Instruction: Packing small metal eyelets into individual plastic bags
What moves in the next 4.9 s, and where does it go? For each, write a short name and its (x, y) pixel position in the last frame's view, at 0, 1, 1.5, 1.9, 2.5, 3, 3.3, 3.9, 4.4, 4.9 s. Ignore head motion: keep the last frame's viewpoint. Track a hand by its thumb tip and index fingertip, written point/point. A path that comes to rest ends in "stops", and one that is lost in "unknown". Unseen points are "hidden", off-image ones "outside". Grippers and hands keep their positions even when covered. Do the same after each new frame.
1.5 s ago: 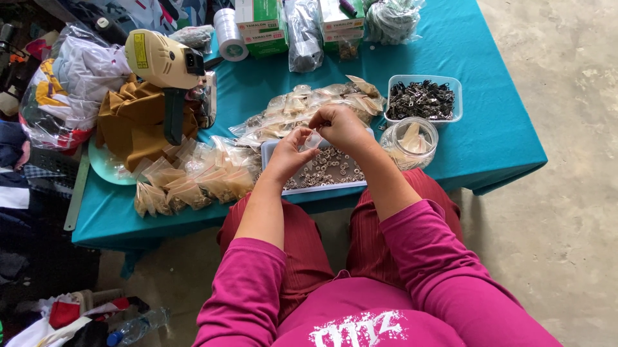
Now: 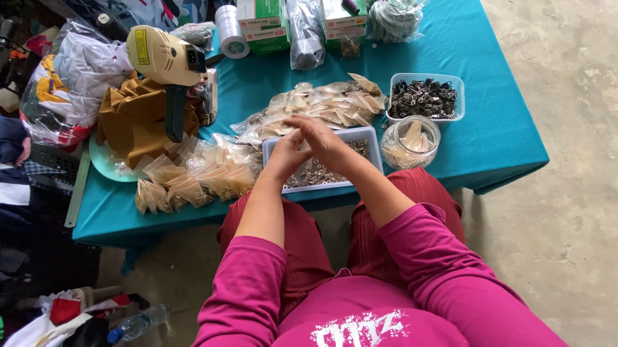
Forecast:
left hand: (318, 151)/(316, 135) (311, 145)/(304, 127) (313, 143)/(305, 127) (310, 143)/(304, 126) (317, 154)/(313, 135) (321, 154)/(316, 135) stops
right hand: (303, 126)/(283, 121) (313, 182)/(315, 180) (333, 179)/(336, 173) (330, 179)/(327, 177) (325, 140)/(320, 132) (322, 137)/(316, 130) (323, 135)/(315, 128) (322, 134)/(313, 133) stops

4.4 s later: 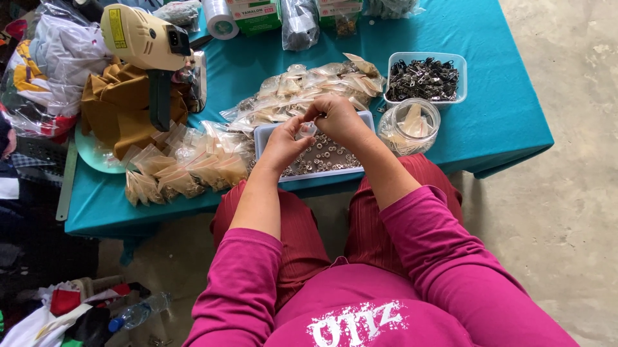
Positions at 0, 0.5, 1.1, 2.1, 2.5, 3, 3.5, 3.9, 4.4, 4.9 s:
small clear zip bag of eyelets: (306, 130) (306, 131) (300, 123) (295, 126) (303, 127) (304, 127) (307, 128) (309, 131) (311, 134) (352, 38)
left hand: (314, 141)/(313, 121) (314, 140)/(313, 122) (309, 134)/(304, 114) (304, 136)/(298, 115) (311, 140)/(306, 118) (313, 140)/(308, 119) (312, 140)/(310, 114) (317, 143)/(320, 123) (315, 150)/(320, 137) (301, 131)/(300, 118)
right hand: (316, 119)/(305, 119) (317, 120)/(303, 122) (327, 108)/(314, 107) (319, 148)/(313, 149) (317, 116)/(306, 114) (312, 115)/(300, 113) (320, 129)/(311, 130) (310, 111)/(307, 107) (313, 122)/(314, 120) (360, 27)/(359, 36)

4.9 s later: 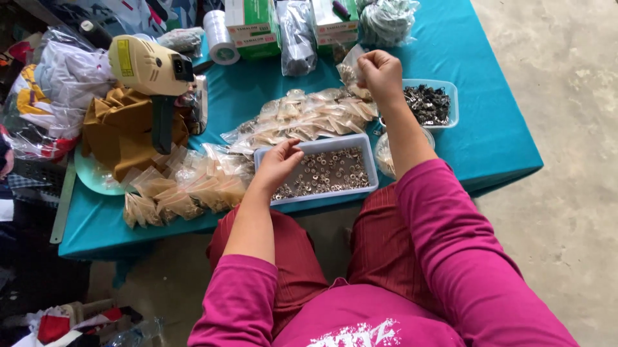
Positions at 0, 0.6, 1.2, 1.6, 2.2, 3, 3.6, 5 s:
small clear zip bag of eyelets: (351, 67) (343, 85) (335, 85) stops
small clear zip bag: hidden hidden hidden hidden hidden (333, 186) (332, 201) (322, 193)
left hand: (302, 154)/(301, 141) (301, 157)/(299, 143) (307, 161)/(306, 145) (300, 167)/(298, 151) (306, 172)/(305, 155) (333, 201)/(338, 196) (322, 204)/(329, 202) (326, 192)/(321, 196)
right hand: (359, 57)/(358, 66) (349, 79)/(348, 72) (400, 142)/(393, 141) (399, 141)/(397, 145) (403, 153)/(390, 153) (346, 198)/(345, 183) (335, 189)/(336, 194) (329, 194)/(324, 187)

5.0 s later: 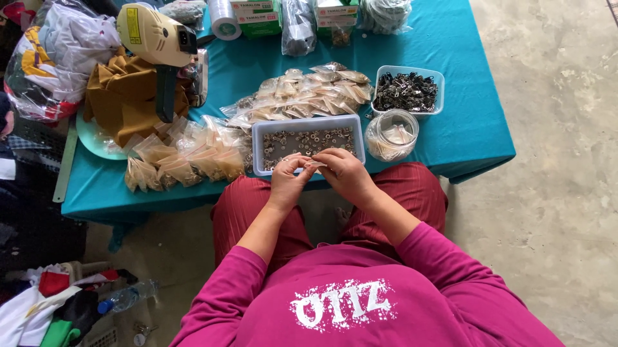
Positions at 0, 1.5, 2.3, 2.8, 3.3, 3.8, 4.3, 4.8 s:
small clear zip bag: (312, 165) (315, 209) (318, 209) (308, 209) (304, 207) (309, 207) (311, 207) (286, 158)
left hand: (316, 165)/(311, 168) (326, 199)/(336, 192) (328, 211)/(324, 209) (308, 210)/(327, 191) (301, 207)/(321, 191) (307, 205)/(325, 192) (311, 206)/(328, 192) (277, 144)/(281, 130)
right hand: (318, 166)/(314, 159) (321, 193)/(322, 205) (327, 192)/(331, 203) (272, 152)/(265, 146) (268, 167)/(269, 164) (324, 145)/(325, 143) (323, 154)/(324, 149) (309, 167)/(320, 144)

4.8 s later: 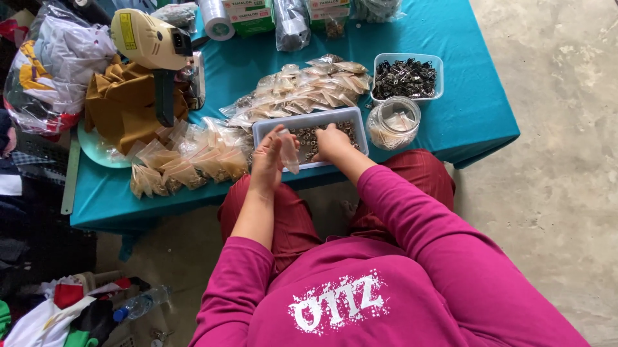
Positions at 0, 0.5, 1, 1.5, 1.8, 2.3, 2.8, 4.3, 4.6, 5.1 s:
small clear zip bag: (288, 152) (286, 142) (291, 143) (302, 145) (305, 146) (306, 147) (300, 139) stops
handful of small metal eyelets: hidden hidden (327, 151) (320, 145) (320, 151) (321, 150) (318, 136) (309, 129) stops
left hand: (278, 139)/(281, 125) (299, 146)/(282, 121) (299, 147)/(292, 126) (309, 149)/(301, 123) (312, 152)/(307, 126) (312, 157)/(304, 130) (307, 145)/(297, 124) stops
right hand: (311, 160)/(321, 136) (316, 159)/(319, 151) (321, 149)/(317, 142) (312, 130)/(312, 132) (309, 146)/(309, 138) (310, 147)/(309, 138) (317, 133)/(316, 123) (312, 133)/(304, 122) stops

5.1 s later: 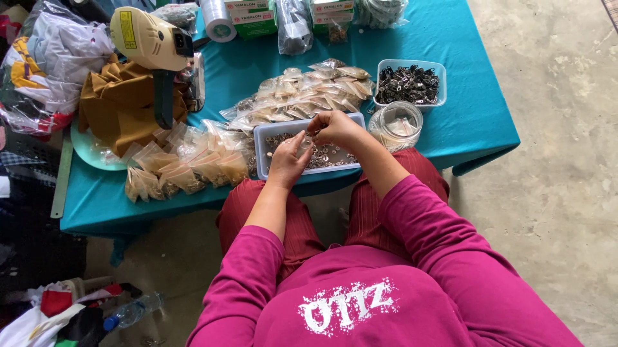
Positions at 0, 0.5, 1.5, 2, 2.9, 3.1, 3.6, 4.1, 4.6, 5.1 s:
right hand: (316, 141)/(307, 128) (315, 142)/(305, 134) (315, 140)/(305, 136) (314, 138)/(303, 136) (300, 109)/(292, 115) (300, 110)/(288, 117) (318, 154)/(309, 138) (321, 157)/(317, 156) (328, 143)/(323, 133) (323, 146)/(320, 135)

